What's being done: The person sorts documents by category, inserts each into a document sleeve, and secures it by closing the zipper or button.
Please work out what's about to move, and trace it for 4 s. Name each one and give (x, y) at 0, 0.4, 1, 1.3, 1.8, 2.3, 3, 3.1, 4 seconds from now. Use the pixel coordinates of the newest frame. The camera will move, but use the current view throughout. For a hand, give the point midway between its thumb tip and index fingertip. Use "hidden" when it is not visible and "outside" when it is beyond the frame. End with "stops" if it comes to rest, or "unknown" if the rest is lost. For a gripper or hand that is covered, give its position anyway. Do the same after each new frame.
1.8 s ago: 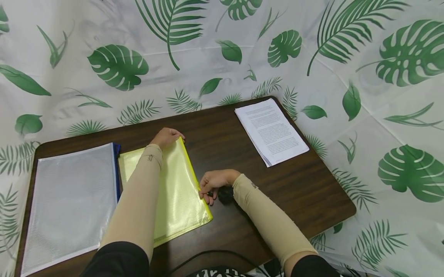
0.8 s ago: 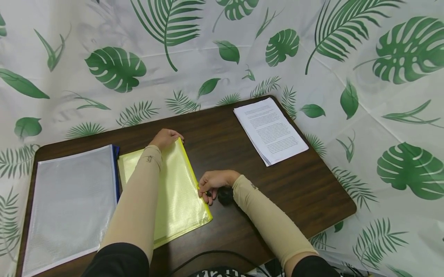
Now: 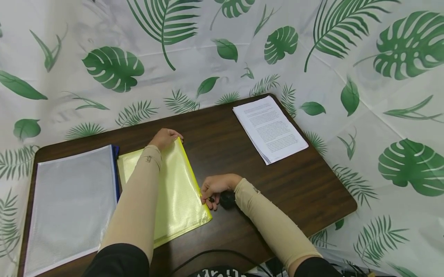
right hand: (205, 202) (205, 201) (209, 207) (208, 206) (209, 207) (212, 214) (214, 215) (217, 221) (221, 227)

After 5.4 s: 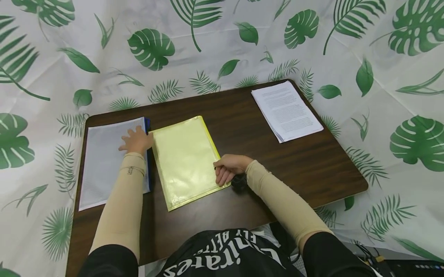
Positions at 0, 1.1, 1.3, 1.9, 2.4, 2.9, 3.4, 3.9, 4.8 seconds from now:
stack of printed white papers: (286, 111) (286, 111) (286, 111) (286, 111) (283, 110) (285, 109) (284, 110) (282, 108) (272, 108)
left hand: (150, 129) (147, 146) stops
right hand: (217, 171) (224, 159) (239, 146) (297, 121) (313, 119) (312, 121) (312, 121) (305, 121) (297, 122)

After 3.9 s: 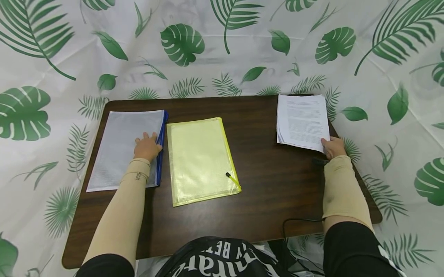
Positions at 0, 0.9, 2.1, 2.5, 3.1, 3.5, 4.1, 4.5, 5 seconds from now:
clear document sleeve with blue zipper: (128, 148) (128, 148) (129, 149) (131, 149) (133, 151) (130, 151) (131, 151) (133, 151) (140, 151)
stack of printed white papers: (302, 122) (293, 120) (288, 121) (288, 119) (289, 120) (289, 121) (280, 122) stops
right hand: (324, 138) (316, 138) (311, 140) (311, 139) (311, 139) (310, 141) (302, 140) stops

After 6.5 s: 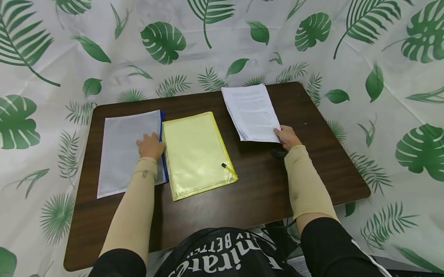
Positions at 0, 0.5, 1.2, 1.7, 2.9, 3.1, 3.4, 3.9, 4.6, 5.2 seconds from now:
clear document sleeve with blue zipper: (132, 152) (134, 151) (140, 151) (141, 151) (141, 151) (142, 151) (143, 151) (150, 150) stops
stack of printed white papers: (251, 112) (251, 113) (251, 113) (250, 115) (242, 115) (241, 116) (241, 115) (241, 116) (223, 121) (226, 120)
left hand: (160, 138) (161, 138) (168, 137) (167, 138) (167, 137) (168, 137) (170, 137) (175, 137) stops
right hand: (276, 128) (277, 128) (277, 127) (276, 128) (267, 129) (267, 129) (267, 129) (267, 129) (254, 131) (254, 131)

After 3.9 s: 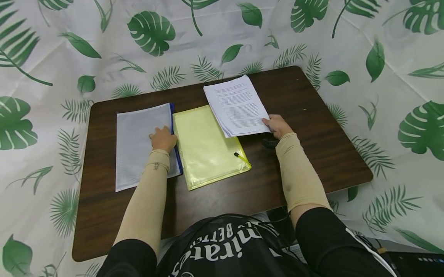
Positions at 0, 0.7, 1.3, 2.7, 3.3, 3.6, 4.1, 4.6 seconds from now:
clear document sleeve with blue zipper: (146, 145) (146, 145) (147, 145) (159, 141) stops
stack of printed white papers: (237, 106) (219, 112) (222, 111) (221, 118) (220, 120) stops
left hand: (171, 131) (171, 130) (171, 130) (183, 128) stops
right hand: (264, 118) (251, 120) (251, 120) (249, 121) (247, 121) (246, 122) (245, 123) (240, 127)

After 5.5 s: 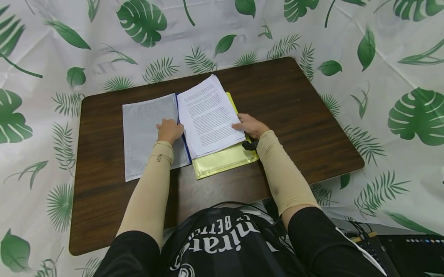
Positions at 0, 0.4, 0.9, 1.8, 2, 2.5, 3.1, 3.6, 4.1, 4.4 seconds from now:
left hand: (177, 124) (177, 124) (180, 126) (186, 134) (185, 133) (188, 135) (184, 134) (185, 132) (181, 130) (180, 129)
right hand: (233, 122) (232, 123) (230, 123) (231, 122) (230, 122) (231, 122) (230, 121) (228, 117) (223, 123) (225, 123)

